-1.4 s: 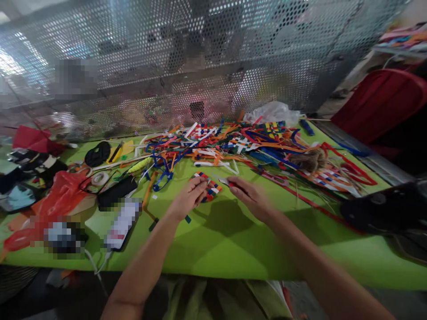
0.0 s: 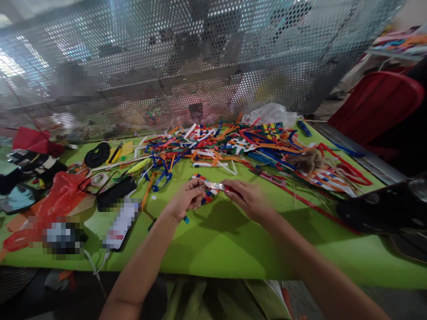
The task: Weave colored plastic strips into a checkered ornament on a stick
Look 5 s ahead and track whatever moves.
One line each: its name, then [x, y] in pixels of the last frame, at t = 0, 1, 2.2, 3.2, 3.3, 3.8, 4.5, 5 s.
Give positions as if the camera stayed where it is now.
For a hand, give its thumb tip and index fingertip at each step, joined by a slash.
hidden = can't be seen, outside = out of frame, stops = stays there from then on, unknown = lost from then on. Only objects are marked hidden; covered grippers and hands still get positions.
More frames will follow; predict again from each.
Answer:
woven checkered strip ornament: [206, 192] [206, 192] [206, 192] [206, 192] [206, 192] [206, 192] [206, 192] [197, 195]
red utility knife: [229, 190] [236, 181] [231, 187] [233, 185] [231, 187] [247, 178] [250, 184] [257, 187]
thin wooden stick: [198, 188] [202, 190] [200, 192] [198, 192] [198, 193] [201, 194] [187, 217] [205, 192]
left hand: [208, 185]/[204, 188] [211, 187]/[215, 180] [211, 187]/[214, 183] [211, 186]/[213, 179] [213, 187]/[213, 180] [211, 187]/[212, 178] [202, 180]/[201, 178] [200, 176]/[199, 180]
right hand: [226, 191]/[219, 183] [232, 184]/[227, 175] [227, 189]/[222, 181] [231, 186]/[225, 178] [226, 188]/[221, 181] [237, 180]/[235, 173] [243, 180]/[241, 178] [211, 188]/[211, 195]

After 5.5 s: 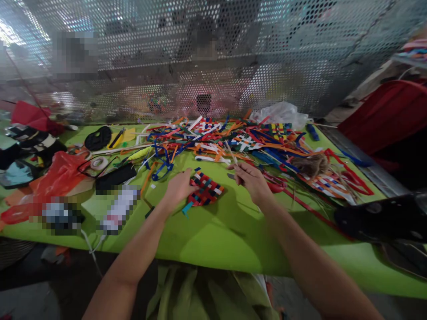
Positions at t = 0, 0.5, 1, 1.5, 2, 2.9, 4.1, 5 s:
woven checkered strip ornament: [204, 188] [205, 169] [188, 155] [181, 150] [184, 153] [189, 155] [190, 156] [201, 163]
thin wooden stick: [234, 160] [229, 171] [239, 174] [226, 178] [221, 179] stops
left hand: [199, 187]/[194, 174] [202, 169]/[198, 163] [196, 164]/[197, 166] [192, 161]/[193, 161] [194, 162]/[196, 163] [200, 167]/[199, 163] [196, 164]/[194, 160] [206, 171]/[204, 170]
right hand: [232, 165]/[227, 169] [220, 177]/[219, 175] [231, 171]/[224, 177] [231, 184]/[221, 180] [224, 182]/[218, 181] [220, 180]/[218, 185] [220, 180]/[221, 189] [215, 179]/[223, 190]

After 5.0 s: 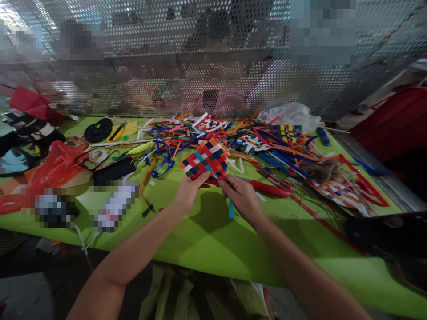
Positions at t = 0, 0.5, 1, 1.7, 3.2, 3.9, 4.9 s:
woven checkered strip ornament: [205, 161] [205, 163] [205, 164] [207, 165] [206, 164] [193, 157] [193, 154]
left hand: [210, 171]/[208, 169] [207, 167]/[205, 163] [207, 167]/[205, 164] [209, 170]/[206, 164] [211, 173]/[205, 160] [197, 160]/[193, 156] [198, 159]/[192, 152]
right hand: [219, 180]/[226, 191] [220, 181]/[226, 193] [219, 182]/[226, 195] [220, 182]/[227, 194] [221, 183]/[225, 194] [229, 179]/[227, 184] [223, 181]/[222, 183]

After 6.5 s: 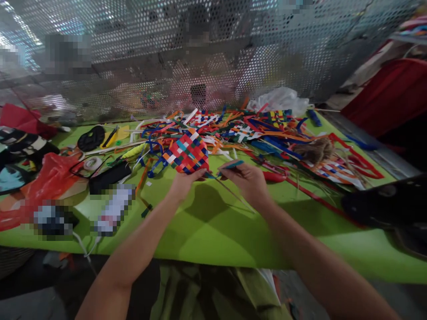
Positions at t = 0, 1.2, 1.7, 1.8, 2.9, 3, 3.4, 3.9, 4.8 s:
woven checkered strip ornament: [187, 153] [192, 155] [195, 155] [204, 160] [206, 165] [206, 165] [207, 167] [209, 170] [210, 170]
thin wooden stick: [228, 190] [216, 174] [217, 173] [270, 201] [267, 191] [266, 191] [267, 193] [270, 203] [271, 205]
left hand: [207, 169]/[205, 168] [186, 153]/[181, 150] [187, 154]/[183, 153] [196, 159]/[194, 158] [201, 164]/[202, 165] [201, 163]/[201, 165] [203, 163]/[204, 164] [206, 166]/[206, 168] [207, 166]/[208, 168]
right hand: [221, 169]/[219, 171] [216, 172]/[223, 180] [217, 171]/[226, 180] [215, 172]/[225, 176] [207, 170]/[216, 168] [207, 170]/[216, 168] [209, 167]/[216, 162] [210, 170]/[220, 165] [213, 172]/[219, 165]

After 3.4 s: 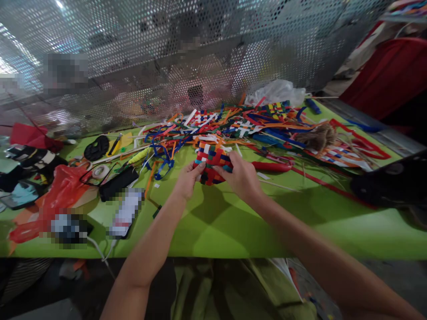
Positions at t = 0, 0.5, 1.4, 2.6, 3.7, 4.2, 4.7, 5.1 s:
woven checkered strip ornament: [213, 164] [215, 167] [216, 167] [202, 159] [207, 159] stops
thin wooden stick: [275, 184] [278, 193] [280, 195] [235, 168] [256, 174] stops
left hand: [208, 161]/[209, 162] [212, 163]/[212, 166] [213, 163]/[213, 165] [204, 161]/[200, 160] stops
right hand: [215, 164]/[221, 159] [216, 167]/[225, 161] [219, 169]/[224, 161] [238, 155]/[230, 164] [232, 165]/[233, 169] [231, 166]/[231, 169] stops

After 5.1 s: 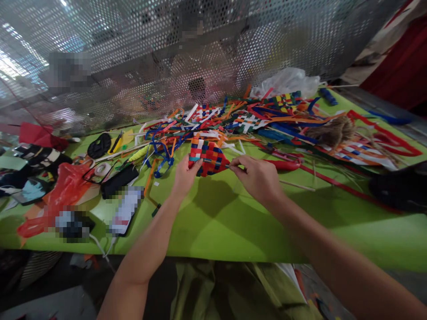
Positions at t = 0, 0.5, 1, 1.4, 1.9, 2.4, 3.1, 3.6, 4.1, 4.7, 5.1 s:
thin wooden stick: [257, 174] [254, 174] [253, 170] [252, 170] [257, 168] [253, 173] [255, 172] [255, 172] [254, 171] [251, 173] [232, 166]
left hand: [204, 158]/[202, 158] [197, 157]/[200, 156] [197, 162]/[199, 160] [199, 165]/[202, 162] [199, 158]/[193, 152] [198, 162]/[196, 157] [197, 157]/[196, 156] [201, 160]/[200, 160] [201, 161]/[200, 159] [203, 160]/[202, 159] [196, 154]/[195, 155]
right hand: [233, 164]/[230, 167] [224, 165]/[229, 168] [228, 165]/[231, 167] [230, 165]/[232, 167] [233, 161]/[234, 163] [227, 167]/[227, 168] [230, 165]/[230, 167] [229, 165]/[234, 167] [227, 164]/[235, 167] [227, 165]/[232, 168] [236, 163]/[236, 164]

